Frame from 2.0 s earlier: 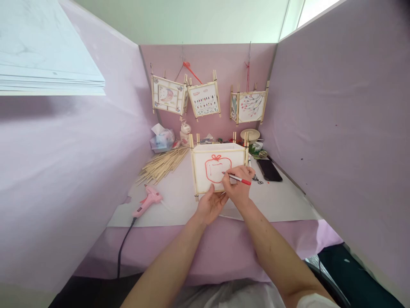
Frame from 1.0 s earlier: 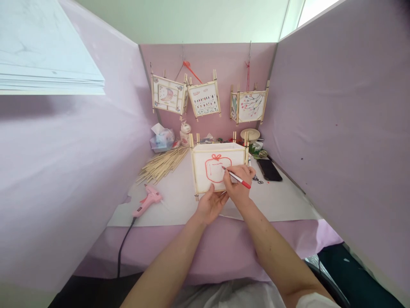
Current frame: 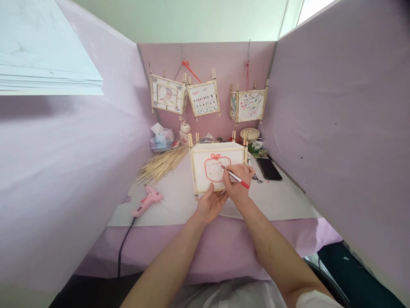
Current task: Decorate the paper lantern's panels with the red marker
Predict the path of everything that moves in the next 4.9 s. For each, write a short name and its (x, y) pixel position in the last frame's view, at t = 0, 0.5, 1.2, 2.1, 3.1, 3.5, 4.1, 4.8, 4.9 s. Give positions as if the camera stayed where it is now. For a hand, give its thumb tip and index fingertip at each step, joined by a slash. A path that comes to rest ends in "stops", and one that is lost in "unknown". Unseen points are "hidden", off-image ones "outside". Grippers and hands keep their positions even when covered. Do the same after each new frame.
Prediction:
right hand: (226, 171)/(225, 171) (226, 171)/(225, 171) (226, 171)/(225, 170) (226, 173)/(226, 175) (220, 173)/(219, 171) (218, 174)/(218, 175) (223, 172)/(223, 172) stops

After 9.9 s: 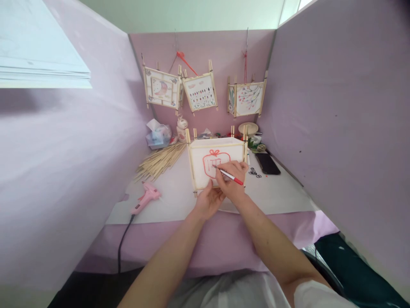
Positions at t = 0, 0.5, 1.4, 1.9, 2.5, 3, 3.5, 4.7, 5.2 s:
red marker: (229, 175) (232, 178) (229, 179) (224, 181) (229, 180) (229, 179) (223, 182) (228, 179) (230, 178)

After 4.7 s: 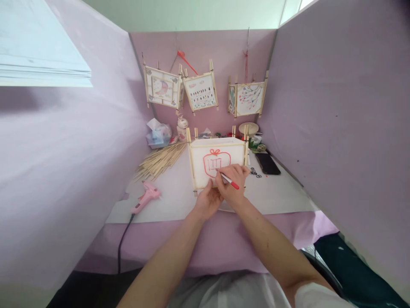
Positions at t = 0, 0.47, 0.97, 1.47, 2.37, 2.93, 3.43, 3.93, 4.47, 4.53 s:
paper lantern with red drawings: (218, 163) (218, 162) (218, 163) (213, 159) (221, 157) (221, 155) (216, 150) (227, 153) (212, 156) (210, 156)
red marker: (228, 179) (231, 178) (230, 178) (263, 170) (249, 169) (249, 172) (245, 171) (242, 174) (238, 177) (237, 179)
left hand: (212, 178)/(224, 179) (212, 178)/(225, 181) (212, 178)/(224, 180) (209, 176)/(217, 170) (221, 185)/(226, 183) (195, 175)/(200, 175) (198, 174)/(198, 175) (208, 177)/(210, 176) (194, 175)/(195, 172) (197, 176)/(198, 173)
right hand: (218, 173)/(218, 173) (221, 172)/(220, 172) (220, 172)/(219, 173) (258, 160)/(255, 152) (244, 161)/(243, 158) (245, 163)/(246, 159) (242, 164)/(241, 159) (247, 162)/(246, 158) (232, 168)/(231, 165) (229, 170)/(228, 167)

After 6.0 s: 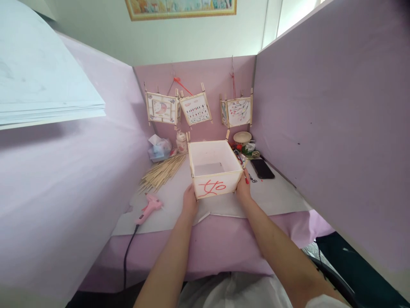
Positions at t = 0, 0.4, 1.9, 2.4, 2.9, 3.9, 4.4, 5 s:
paper lantern with red drawings: (215, 169) (212, 169) (204, 168) (218, 164) (213, 166) (211, 166) stops
red marker: (245, 175) (246, 174) (232, 181) (241, 177) (238, 179) stops
right hand: (240, 170)/(236, 170) (242, 168)/(238, 169) (226, 176)/(225, 172) (238, 171)/(236, 170) (234, 173)/(233, 170) stops

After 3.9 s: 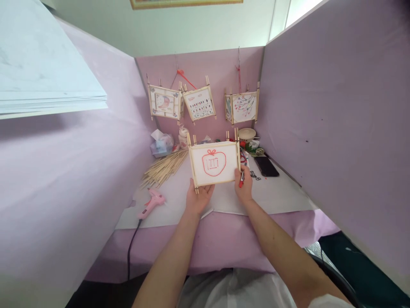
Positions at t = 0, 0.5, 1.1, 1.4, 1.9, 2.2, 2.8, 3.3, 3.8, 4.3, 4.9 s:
red marker: (242, 178) (242, 178) (241, 179) (241, 178) (242, 179) (242, 178) (246, 177) (236, 182) (252, 173) (250, 159) (244, 168)
left hand: (193, 178)/(201, 173) (192, 178)/(201, 173) (192, 178)/(200, 172) (192, 178)/(201, 171) (192, 178)/(201, 171) (192, 178)/(201, 170) (196, 183)/(215, 176) (205, 179)/(214, 174) (203, 179)/(212, 175) (207, 181)/(215, 175) (207, 183)/(216, 176)
right hand: (237, 170)/(236, 167) (237, 171)/(236, 167) (236, 171)/(236, 167) (236, 171)/(236, 167) (236, 171)/(236, 167) (236, 171)/(236, 167) (241, 170)/(240, 166) (231, 176)/(231, 169) (247, 164)/(246, 158) (241, 151)/(238, 150) (232, 163)/(231, 164)

